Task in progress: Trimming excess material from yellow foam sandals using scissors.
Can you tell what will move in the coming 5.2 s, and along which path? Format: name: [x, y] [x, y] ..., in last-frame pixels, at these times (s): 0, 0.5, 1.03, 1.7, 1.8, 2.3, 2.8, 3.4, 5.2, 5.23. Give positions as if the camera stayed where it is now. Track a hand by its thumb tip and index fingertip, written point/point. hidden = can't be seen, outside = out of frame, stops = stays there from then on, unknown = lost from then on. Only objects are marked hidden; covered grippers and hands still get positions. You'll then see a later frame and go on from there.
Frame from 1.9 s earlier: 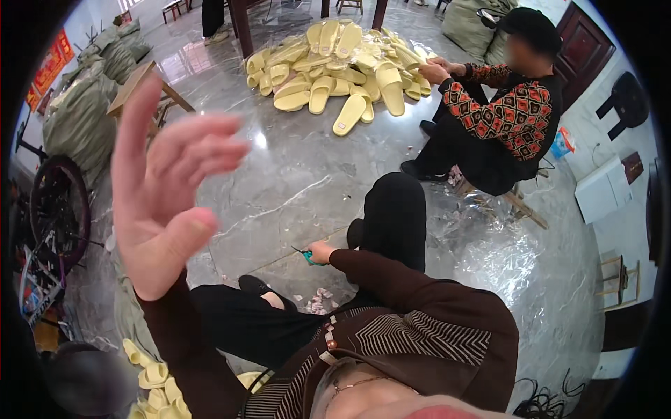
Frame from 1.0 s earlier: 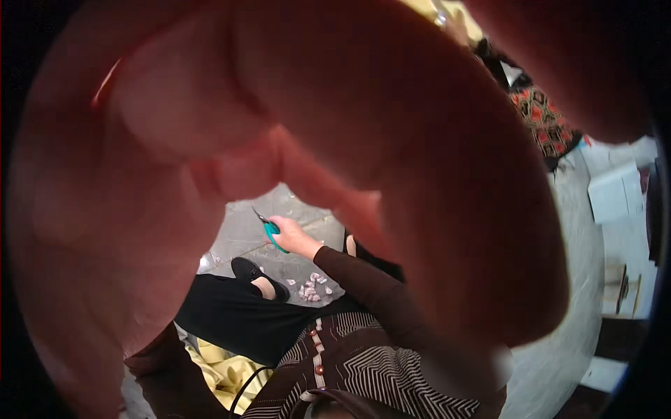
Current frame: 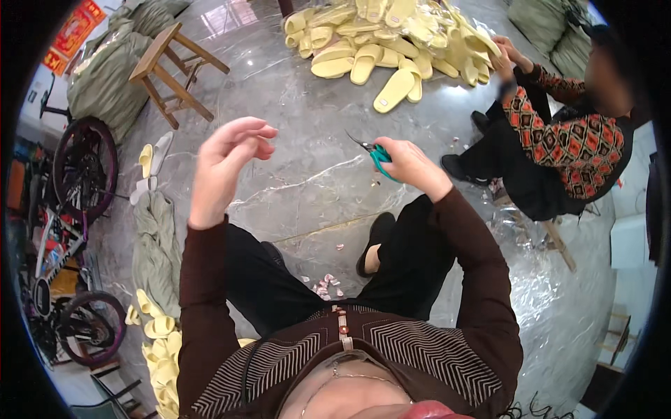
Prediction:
teal-handled scissors: [375, 154] [392, 172] [397, 173] [359, 156] [353, 171] [365, 234] [353, 227] [365, 166] [353, 154] [358, 149]
yellow foam sandal: hidden hidden [320, 244] [320, 244] [320, 244] [326, 233] [323, 238] [310, 190] [311, 251] [311, 247]
yellow foam sandal: hidden hidden [354, 208] [354, 208] [354, 208] [354, 208] [354, 208] [354, 208] [333, 201] [335, 196]
left hand: [251, 141]/[262, 123] [299, 160]/[304, 152] [256, 143]/[263, 137] [257, 168]/[258, 169] [279, 189]/[282, 191] [346, 231]/[338, 220] [339, 235]/[338, 225] [313, 186]/[309, 178] [295, 234]/[322, 230] [291, 242]/[318, 236]
right hand: [380, 160]/[378, 145] [395, 175]/[390, 165] [398, 180]/[396, 171] [356, 164]/[356, 159] [351, 177]/[353, 175] [359, 236]/[359, 235] [347, 230]/[347, 228] [357, 169]/[365, 159] [347, 164]/[343, 151] [349, 162]/[345, 149]

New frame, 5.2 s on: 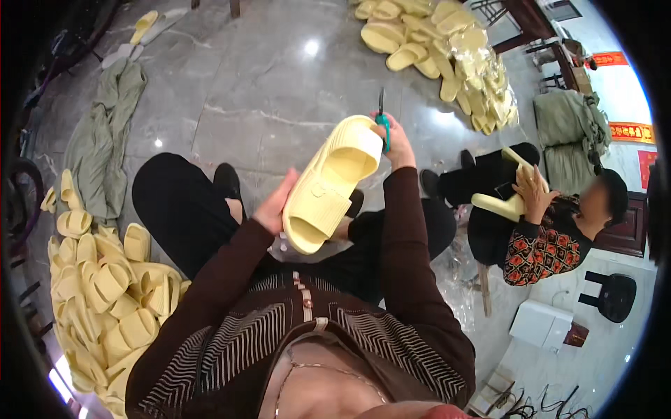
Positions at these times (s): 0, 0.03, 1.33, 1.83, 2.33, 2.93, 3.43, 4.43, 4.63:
teal-handled scissors: [382, 120] [389, 119] [374, 120] [355, 140] [341, 161] [302, 175] [370, 176] [314, 152] [315, 158]
yellow foam sandal: [327, 189] [331, 185] [155, 223] [56, 332] hidden hidden hidden hidden hidden
yellow foam sandal: [353, 151] [359, 148] [243, 95] [44, 317] hidden hidden hidden hidden hidden
yellow foam sandal: hidden hidden hidden hidden hidden [408, 189] [376, 157] [292, 145] [285, 161]
yellow foam sandal: hidden hidden hidden hidden hidden hidden [400, 184] [400, 184] [385, 184]
left hand: [299, 164]/[327, 173] [293, 171]/[321, 177] [204, 162]/[213, 133] [67, 318]/[61, 327] [75, 343]/[74, 333] [314, 126]/[323, 104] [325, 140]/[329, 139] [258, 120]/[266, 127] [262, 109]/[281, 116]
right hand: [372, 125]/[373, 112] [375, 125]/[376, 112] [368, 104]/[365, 102] [348, 134]/[348, 137] [334, 161]/[336, 158] [299, 181]/[309, 175] [367, 173]/[372, 178] [302, 159]/[312, 144] [305, 166]/[312, 148]

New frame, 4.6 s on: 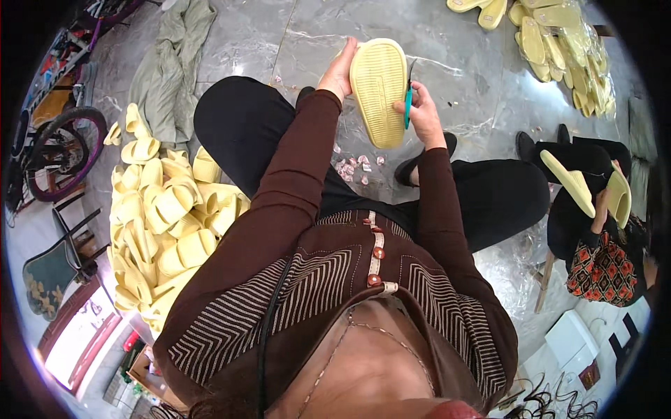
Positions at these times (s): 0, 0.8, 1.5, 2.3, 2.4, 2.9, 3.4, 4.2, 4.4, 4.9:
teal-handled scissors: [409, 95] [408, 113] [399, 105] [412, 92] [399, 94] [409, 89] [440, 97] [401, 104] [413, 97] [471, 64]
yellow foam sandal: [379, 92] [421, 95] [391, 84] [399, 69] [401, 62] [415, 79] [398, 55] [341, 43] [350, 44] [404, 63]
yellow foam sandal: [475, 139] [386, 120] [360, 110] stops
left hand: [352, 37]/[374, 47] [404, 83]/[407, 77] [370, 71]/[368, 74] [376, 45]/[372, 55] [377, 44]/[375, 53] [385, 62]/[380, 71] [414, 90]/[412, 101] [329, 62]/[312, 64] [343, 66]/[329, 65] [376, 49]/[377, 45]
right hand: [398, 103]/[406, 85] [445, 97]/[429, 100] [395, 104]/[390, 97] [419, 101]/[398, 89] [407, 103]/[387, 94] [408, 90]/[394, 85] [433, 90]/[432, 92] [392, 103]/[397, 102] [403, 95]/[407, 93] [460, 57]/[464, 60]

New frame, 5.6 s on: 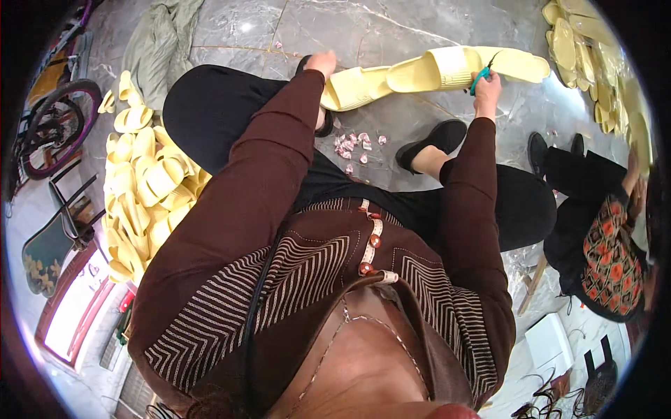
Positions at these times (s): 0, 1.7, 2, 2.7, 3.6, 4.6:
teal-handled scissors: [483, 73] [512, 102] [531, 96] [442, 62] [439, 91] [406, 103]
yellow foam sandal: [435, 70] outside [220, 83] [93, 176] hidden hidden
yellow foam sandal: [358, 87] outside [204, 62] [94, 163] hidden hidden
yellow foam sandal: [514, 65] [541, 85] [551, 80] [401, 39] [358, 88] [376, 108]
left hand: [348, 57]/[340, 58] outside [203, 101]/[203, 91] [91, 183]/[100, 173] [342, 2]/[388, 13] [379, 66]/[377, 63]
right hand: [474, 78]/[484, 75] [493, 85]/[493, 87] [514, 94]/[516, 89] [429, 61]/[441, 51] [431, 94]/[437, 72] [399, 104]/[397, 95]

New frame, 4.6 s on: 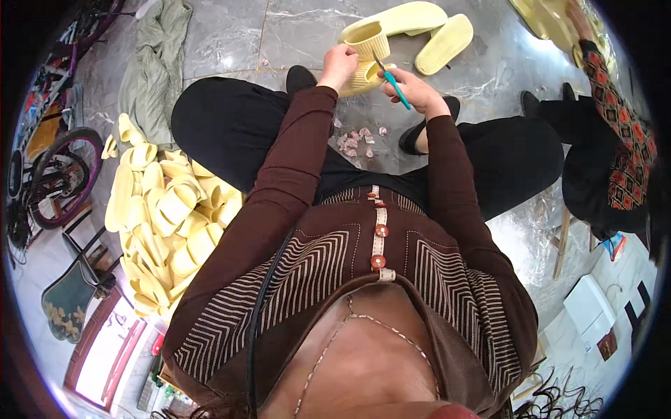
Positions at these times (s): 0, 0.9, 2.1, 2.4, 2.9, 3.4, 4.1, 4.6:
teal-handled scissors: [390, 80] [379, 76] [393, 53] [403, 64] [507, 22] [469, 31] [462, 34] [437, 36]
yellow foam sandal: [361, 78] [361, 73] [376, 76] [380, 83] [449, 2] [414, 7] [408, 10] [400, 19]
yellow foam sandal: [365, 39] [365, 39] [333, 13] [331, 7] outside outside outside [317, 21]
left hand: [355, 56]/[352, 53] [353, 55]/[354, 51] [336, 29]/[326, 15] [330, 24]/[323, 6] outside outside outside outside
right hand: [384, 82]/[379, 75] [374, 80]/[377, 90] [393, 57]/[398, 47] [402, 64]/[404, 55] [496, 12]/[514, 8] [452, 20]/[473, 18] [448, 28]/[460, 20] [441, 30]/[446, 20]

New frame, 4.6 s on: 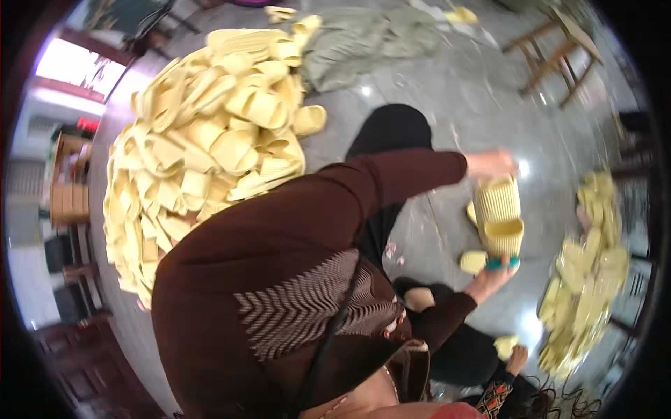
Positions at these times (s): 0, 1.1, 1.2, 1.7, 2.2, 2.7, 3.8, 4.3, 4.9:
teal-handled scissors: [500, 264] [472, 270] [471, 274] [491, 283] [498, 267] [508, 257] [509, 249] [510, 253] [513, 256]
yellow foam sandal: [473, 262] [489, 263] [489, 266] [485, 267] [492, 241] [498, 234] [526, 198] [520, 199] [517, 205]
left hand: [516, 185]/[513, 185] [433, 25]/[447, 28] [460, 45]/[473, 49] [516, 185]/[517, 185] [514, 204]/[512, 199] [469, 249]/[497, 217] [519, 179]/[520, 195] [511, 181]/[514, 198] [509, 186]/[510, 202]
right hand: [507, 264]/[514, 263] [475, 263]/[475, 268] [474, 266]/[474, 271] [489, 273]/[489, 280] [495, 260]/[501, 268] [503, 249]/[516, 256] [502, 261]/[503, 232] [500, 265]/[502, 237] [509, 264]/[506, 240]

